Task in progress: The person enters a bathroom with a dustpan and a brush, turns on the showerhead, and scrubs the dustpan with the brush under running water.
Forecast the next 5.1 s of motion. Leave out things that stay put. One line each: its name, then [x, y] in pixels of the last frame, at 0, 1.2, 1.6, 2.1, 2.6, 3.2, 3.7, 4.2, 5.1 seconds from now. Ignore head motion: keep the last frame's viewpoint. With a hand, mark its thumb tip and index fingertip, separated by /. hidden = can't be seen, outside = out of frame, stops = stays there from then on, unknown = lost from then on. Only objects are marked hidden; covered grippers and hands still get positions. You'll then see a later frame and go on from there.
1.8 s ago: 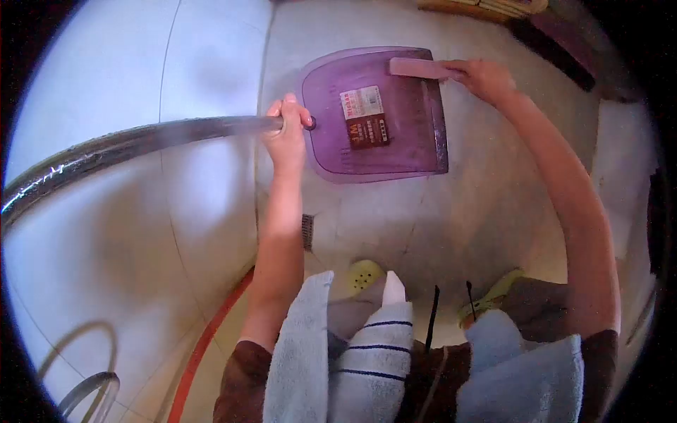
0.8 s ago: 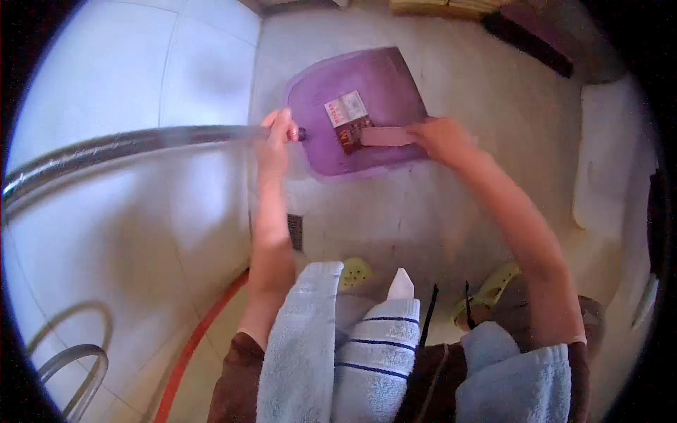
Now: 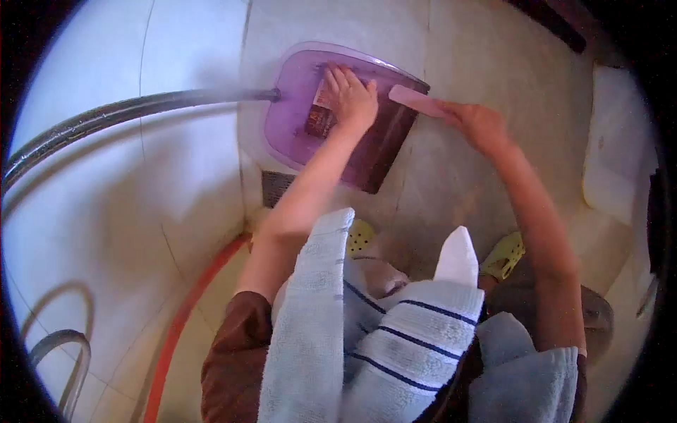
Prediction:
purple dustpan with long metal handle: [341, 114] [332, 119] [335, 116] [319, 119] [308, 126] [309, 117] [329, 111] [334, 101] [334, 114]
pink scrub brush: [423, 104] [338, 74] [333, 76] [302, 119] [301, 87] [309, 97] [300, 126] [311, 107] [331, 158]
left hand: [369, 82]/[341, 67] [386, 168]/[362, 112] [389, 168]/[364, 110] [365, 163]/[346, 118] [363, 165]/[345, 119] [331, 156]/[317, 138] [244, 119]/[252, 114] [253, 110]/[257, 105] [269, 135]/[272, 128]
right hand: [449, 119]/[442, 104] [381, 90]/[358, 78] [370, 96]/[347, 77] [315, 125]/[310, 121] [305, 125]/[304, 110] [343, 117]/[318, 102] [332, 144]/[311, 131] [328, 119]/[312, 108] [351, 176]/[340, 166]

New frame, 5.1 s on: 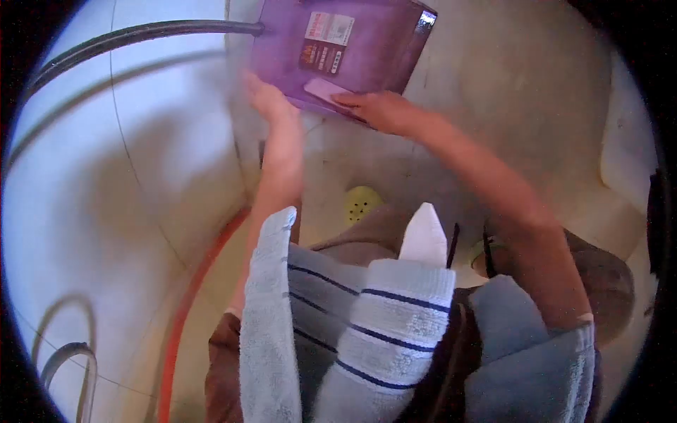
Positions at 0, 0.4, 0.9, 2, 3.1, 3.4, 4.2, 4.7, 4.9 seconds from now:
purple dustpan with long metal handle: [334, 44] [329, 35] [316, 27] [314, 31] [326, 42] [329, 46] [323, 51] [327, 46] [329, 43]
pink scrub brush: [334, 95] [398, 39] [385, 26] [401, 41] [416, 34] outside [401, 15] [426, 94] [409, 41]
left hand: [252, 76]/[258, 69] [237, 65]/[245, 60] [255, 77]/[252, 77] [387, 50]/[353, 11] unknown
right hand: [361, 116]/[347, 105] [424, 79]/[413, 61] [402, 55]/[399, 42] [411, 59]/[402, 37] [425, 53]/[422, 28] [416, 26]/[404, 6] [425, 49]/[414, 25] [435, 115]/[429, 92] [429, 81]/[424, 59]

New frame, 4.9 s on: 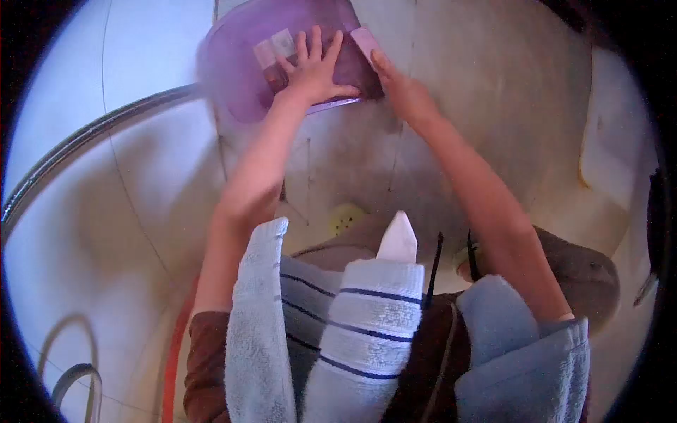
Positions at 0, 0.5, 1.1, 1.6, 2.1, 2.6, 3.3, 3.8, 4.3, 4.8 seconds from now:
purple dustpan with long metal handle: [288, 57] hidden hidden [290, 48] [274, 66] [277, 63] [297, 95] [284, 101] stops
pink scrub brush: [368, 48] [393, 110] [386, 48] [387, 94] [345, 82] [329, 19] [363, 96] [360, 44] [341, 46] [320, 53]
right hand: [390, 87]/[384, 64] [397, 112]/[401, 91] [399, 92]/[396, 70] [399, 107]/[392, 84] [384, 103]/[357, 84] [365, 57]/[344, 35] [395, 125]/[370, 99] [391, 65]/[366, 48] [393, 56]/[372, 44] [359, 69]/[348, 56]

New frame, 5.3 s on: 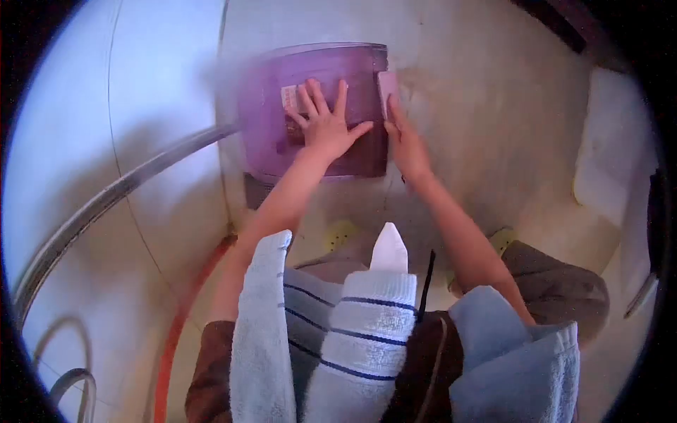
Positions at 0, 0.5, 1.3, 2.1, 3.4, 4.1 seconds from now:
pink scrub brush: [389, 98] [372, 53] [322, 55] [335, 50] [291, 66] [363, 76]
left hand: [368, 124]/[342, 83] [364, 117]/[342, 82] [361, 115]/[339, 83] [365, 112]/[341, 80] [363, 114]/[340, 84] [360, 108]/[334, 79]
right hand: [387, 111]/[389, 88] [382, 76]/[381, 53] [342, 76]/[335, 50] [358, 57]/[361, 55] [320, 72]/[319, 63] [368, 91]/[375, 70]

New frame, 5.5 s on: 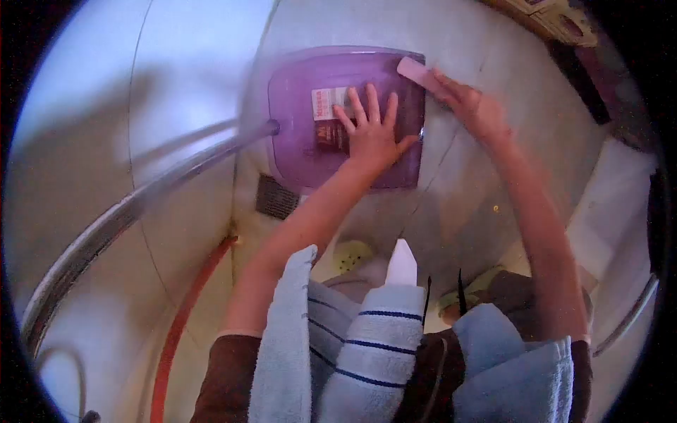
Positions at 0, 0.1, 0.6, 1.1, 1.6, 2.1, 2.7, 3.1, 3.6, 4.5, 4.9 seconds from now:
purple dustpan with long metal handle: [345, 118] [346, 118] [348, 115] [350, 116] [349, 105] [355, 95] [355, 100] [349, 117] [353, 106] stops
pink scrub brush: [424, 78] [423, 85] [421, 109] [416, 95] [399, 144] [400, 140] [375, 156] [367, 176] [344, 149] [296, 128] [312, 128]
left hand: [414, 138]/[393, 94] [415, 138]/[391, 94] [412, 131]/[389, 90] [406, 133]/[387, 93] [298, 117]/[281, 110] [302, 107]/[291, 100] [279, 124]/[277, 116] [278, 144]/[282, 134] [294, 141]/[290, 130] [305, 147]/[298, 134] [305, 147]/[300, 134]
right hand: [442, 96]/[434, 73] [438, 110]/[436, 87] [425, 125]/[432, 107] [423, 120]/[426, 102] [422, 150]/[405, 134] [419, 148]/[406, 132] [382, 185]/[379, 155] [388, 202]/[387, 177] [380, 179]/[372, 151] [322, 132]/[305, 112] [337, 134]/[316, 116]

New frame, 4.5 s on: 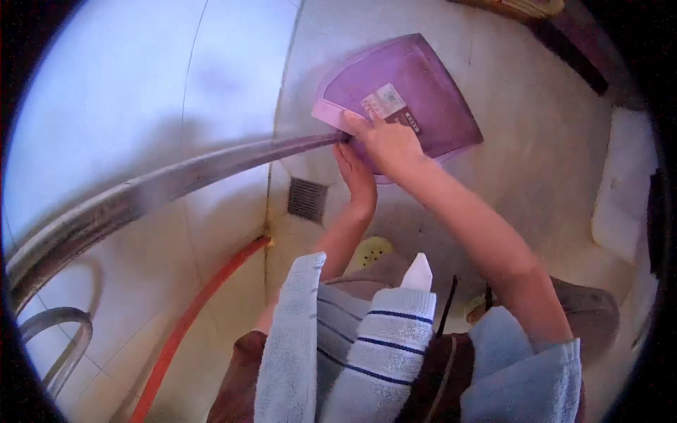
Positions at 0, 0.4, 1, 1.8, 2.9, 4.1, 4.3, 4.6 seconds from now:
purple dustpan with long metal handle: [396, 106] [396, 105] [404, 104] [403, 91] [421, 103] [421, 106] [415, 112] [419, 107]
pink scrub brush: [338, 117] [354, 117] [370, 58] [430, 57] [423, 48] [441, 41] [451, 59] [455, 61]
left hand: [347, 144]/[340, 133] [347, 143]/[342, 132] [353, 145]/[346, 140] [332, 122]/[338, 97] [374, 60]/[386, 42] [380, 64]/[375, 47] stops
right hand: [364, 122]/[347, 101] [379, 124]/[358, 106] [390, 76]/[385, 64] [456, 83]/[435, 62] [454, 52]/[448, 46] [452, 64]/[448, 46] [453, 74]/[453, 57] [461, 75]/[459, 61]

